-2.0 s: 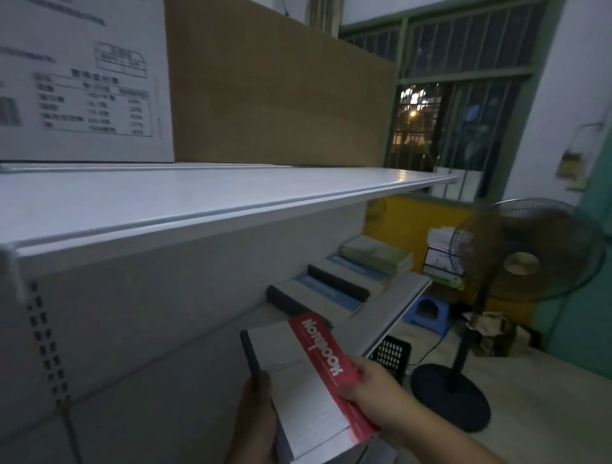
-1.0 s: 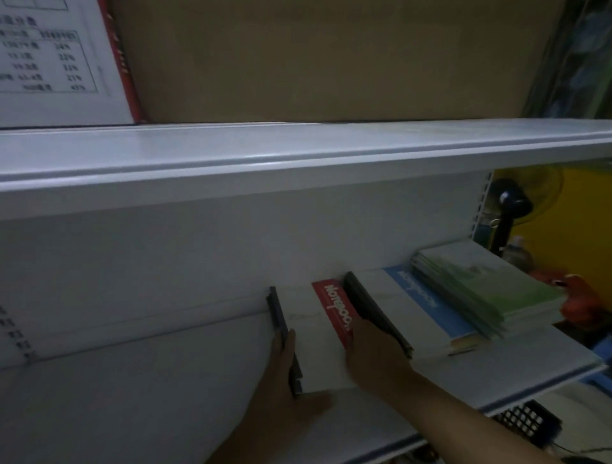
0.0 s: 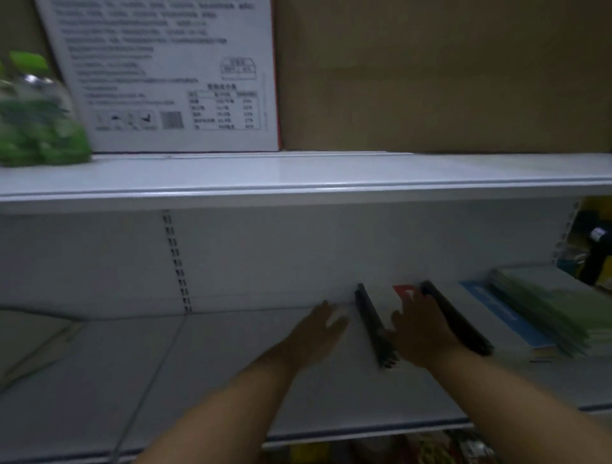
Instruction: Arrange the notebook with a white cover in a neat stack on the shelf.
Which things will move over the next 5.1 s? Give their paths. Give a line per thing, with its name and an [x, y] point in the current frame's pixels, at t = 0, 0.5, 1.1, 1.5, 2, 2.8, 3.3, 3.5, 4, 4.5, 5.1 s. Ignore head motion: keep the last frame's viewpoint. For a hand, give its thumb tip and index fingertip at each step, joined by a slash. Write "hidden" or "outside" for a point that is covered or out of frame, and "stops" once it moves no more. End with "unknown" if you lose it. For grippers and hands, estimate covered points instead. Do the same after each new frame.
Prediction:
left hand: [347, 316]/[336, 298] outside outside outside outside outside outside outside outside outside outside
right hand: [379, 328]/[394, 309] outside outside outside outside outside outside outside outside outside/[3, 338] outside

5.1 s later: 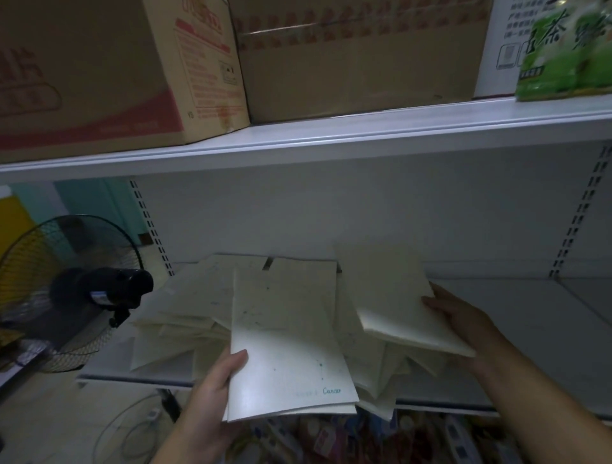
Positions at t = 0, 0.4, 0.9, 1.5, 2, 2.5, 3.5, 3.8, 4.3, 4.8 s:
white notebook: [287, 344] [311, 331] [484, 316] hidden hidden hidden hidden hidden hidden hidden
white notebook: [397, 301] [374, 333] [560, 390] outside outside outside outside outside outside outside
left hand: [250, 351]/[268, 340] [322, 325]/[329, 322] unknown
right hand: [413, 293]/[405, 279] [395, 335]/[389, 311] outside/[610, 355] outside outside outside outside outside outside [566, 419]/[515, 369]

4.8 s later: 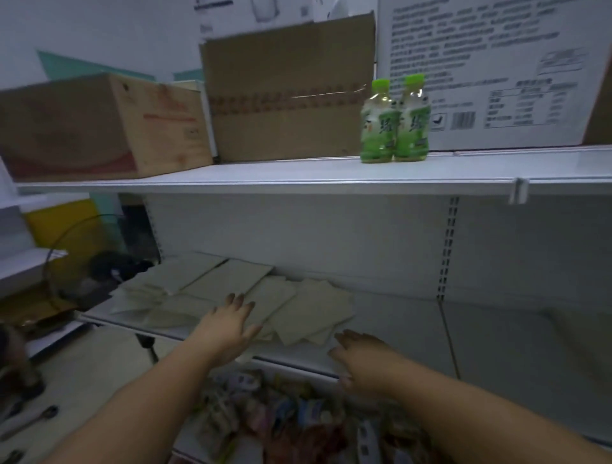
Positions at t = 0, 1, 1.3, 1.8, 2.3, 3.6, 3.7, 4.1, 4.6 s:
white notebook: [228, 281] [210, 268] [173, 245] [74, 271] [63, 277] [91, 299] [101, 289] hidden hidden
white notebook: [184, 271] [184, 271] [184, 271] [184, 271] [181, 272] [139, 283] [133, 279] [173, 270] [284, 307]
white notebook: hidden hidden hidden hidden hidden [157, 261] [159, 255] [144, 251] [277, 325]
left hand: [262, 319]/[256, 295] [208, 296]/[215, 298] [173, 260]/[178, 256] [83, 293]/[92, 276] [71, 301]/[82, 279] [104, 284]/[115, 277] [101, 278]/[110, 271] [159, 270]/[163, 259] [284, 333]/[298, 320]
right hand: [338, 375]/[329, 344] [235, 286]/[233, 290] [215, 266]/[208, 267] [159, 286]/[169, 283] [153, 287]/[167, 277] [178, 262]/[185, 266] [182, 254]/[192, 260] [153, 268]/[164, 269] [284, 343]/[312, 322]

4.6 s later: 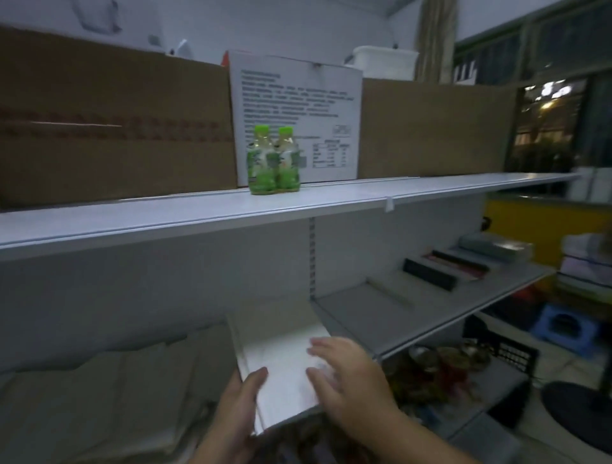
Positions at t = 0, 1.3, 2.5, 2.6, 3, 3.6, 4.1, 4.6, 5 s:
white notebook: [284, 359] [364, 310] [361, 306] [363, 306] [369, 303] stops
white notebook: hidden hidden hidden hidden [131, 382] [81, 393] [54, 377] outside outside
left hand: [268, 373]/[265, 356] [387, 320]/[348, 294] [403, 312]/[350, 301] [397, 320]/[354, 299] [293, 334]/[279, 326] [66, 432]/[58, 423] outside outside outside
right hand: [303, 369]/[300, 342] [387, 298]/[381, 276] [386, 318]/[373, 302] [387, 312]/[377, 307] [334, 332]/[339, 349] [114, 381]/[117, 388] [92, 367]/[83, 365] outside outside

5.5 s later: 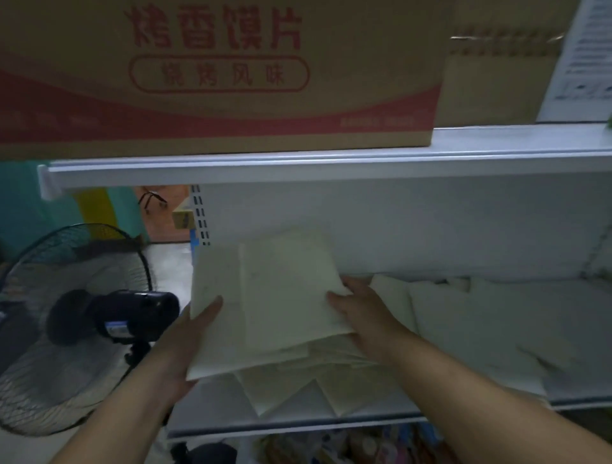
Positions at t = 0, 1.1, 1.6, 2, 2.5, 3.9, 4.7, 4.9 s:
white notebook: [220, 316] [354, 272] hidden hidden hidden hidden hidden hidden
white notebook: [292, 290] [395, 312] hidden hidden hidden hidden hidden hidden
white notebook: hidden [497, 332] outside outside outside outside outside outside
left hand: [225, 301]/[230, 293] [352, 302]/[359, 285] outside outside outside outside/[584, 308] outside/[603, 318] [600, 323]/[573, 303]
right hand: [325, 296]/[317, 282] [465, 291]/[486, 307] outside outside outside outside outside outside

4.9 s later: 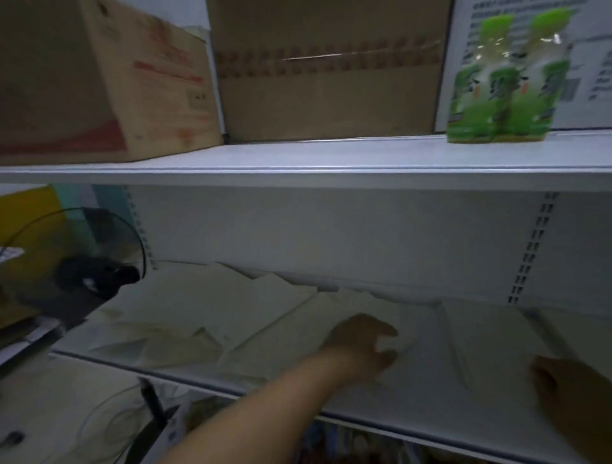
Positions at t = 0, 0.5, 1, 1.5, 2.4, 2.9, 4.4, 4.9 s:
white notebook: [258, 308] [257, 311] [248, 308] [192, 346] [270, 410] hidden hidden hidden
white notebook: [368, 311] [368, 311] [344, 321] [253, 321] [296, 355] outside hidden hidden
white notebook: hidden hidden hidden [312, 321] [340, 345] outside outside outside
left hand: [393, 347]/[392, 325] [233, 315]/[224, 285] [219, 305]/[243, 291] [226, 321]/[232, 304] [264, 356]/[274, 325] [579, 445]/[576, 448] outside outside
right hand: [529, 378]/[540, 407] [322, 371]/[341, 345] [357, 343]/[351, 327] [259, 359]/[247, 322] [373, 382]/[348, 351] outside outside outside

